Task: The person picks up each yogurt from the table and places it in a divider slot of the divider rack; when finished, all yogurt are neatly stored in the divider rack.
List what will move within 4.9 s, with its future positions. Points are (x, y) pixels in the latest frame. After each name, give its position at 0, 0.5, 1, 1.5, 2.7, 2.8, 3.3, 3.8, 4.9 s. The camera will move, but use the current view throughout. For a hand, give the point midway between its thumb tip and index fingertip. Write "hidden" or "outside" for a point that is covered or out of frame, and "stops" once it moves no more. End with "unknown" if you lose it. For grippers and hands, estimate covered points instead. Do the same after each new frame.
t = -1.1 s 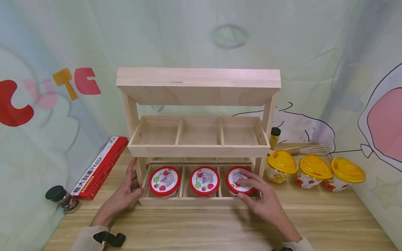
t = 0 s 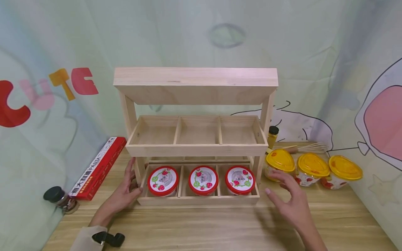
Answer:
right hand: (258, 181) (275, 177) (280, 171) (276, 165) (268, 163) (267, 163) (268, 164) (268, 164) (267, 161)

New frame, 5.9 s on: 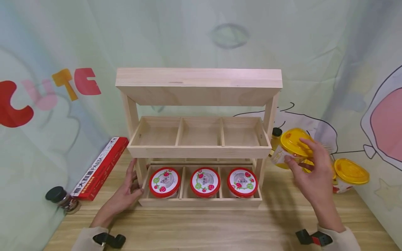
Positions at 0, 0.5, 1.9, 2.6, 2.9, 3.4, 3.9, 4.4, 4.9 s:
yellow-lidded mango yogurt cup: (292, 148) (294, 143) (298, 126) (259, 114) (230, 112) (195, 113) (170, 114) (160, 119) (158, 125)
right hand: (285, 149) (287, 143) (291, 129) (251, 115) (222, 112) (186, 112) (162, 112) (153, 118) (150, 128)

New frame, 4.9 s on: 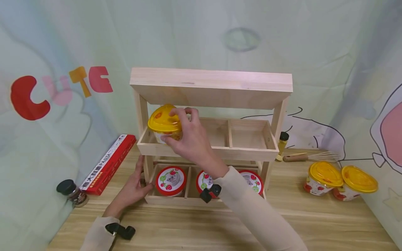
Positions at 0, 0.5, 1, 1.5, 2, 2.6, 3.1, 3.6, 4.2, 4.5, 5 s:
right hand: (160, 127) (161, 129) (193, 131) (234, 137) (269, 138) (314, 147) (322, 159) (312, 164) (308, 165) (305, 166) (302, 170)

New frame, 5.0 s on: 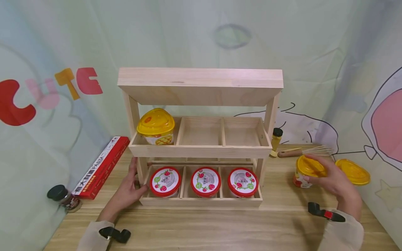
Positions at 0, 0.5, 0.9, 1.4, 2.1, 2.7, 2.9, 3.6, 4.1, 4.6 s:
yellow-lidded strawberry yogurt cup: (308, 172) (303, 168) (302, 167) (305, 163) (315, 151) (313, 142) (311, 138) (299, 124) (272, 116) (243, 116)
right hand: (296, 166) (299, 165) (296, 165) (299, 158) (311, 147) (312, 138) (311, 134) (297, 121) (273, 115) (241, 114)

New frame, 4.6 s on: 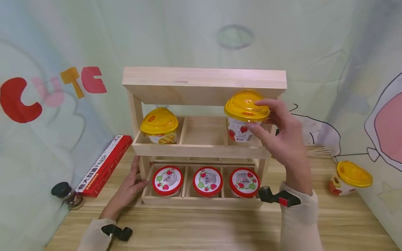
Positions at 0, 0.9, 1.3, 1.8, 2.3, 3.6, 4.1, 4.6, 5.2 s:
yellow-lidded strawberry yogurt cup: (246, 116) (210, 122) (206, 125) stops
right hand: (244, 114) (206, 122) (202, 127) (203, 130) (221, 126) (314, 142) (340, 151) (345, 163) (339, 168)

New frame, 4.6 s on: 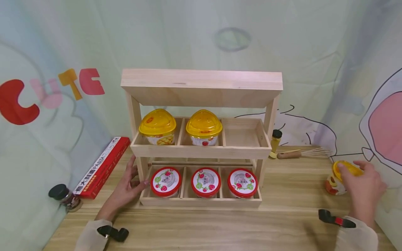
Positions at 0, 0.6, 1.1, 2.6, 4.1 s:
yellow-lidded fruit yogurt cup: (343, 178) (341, 178) (341, 178) (340, 135) (249, 128)
right hand: (341, 162) (335, 168) (331, 169) (329, 131) (242, 128)

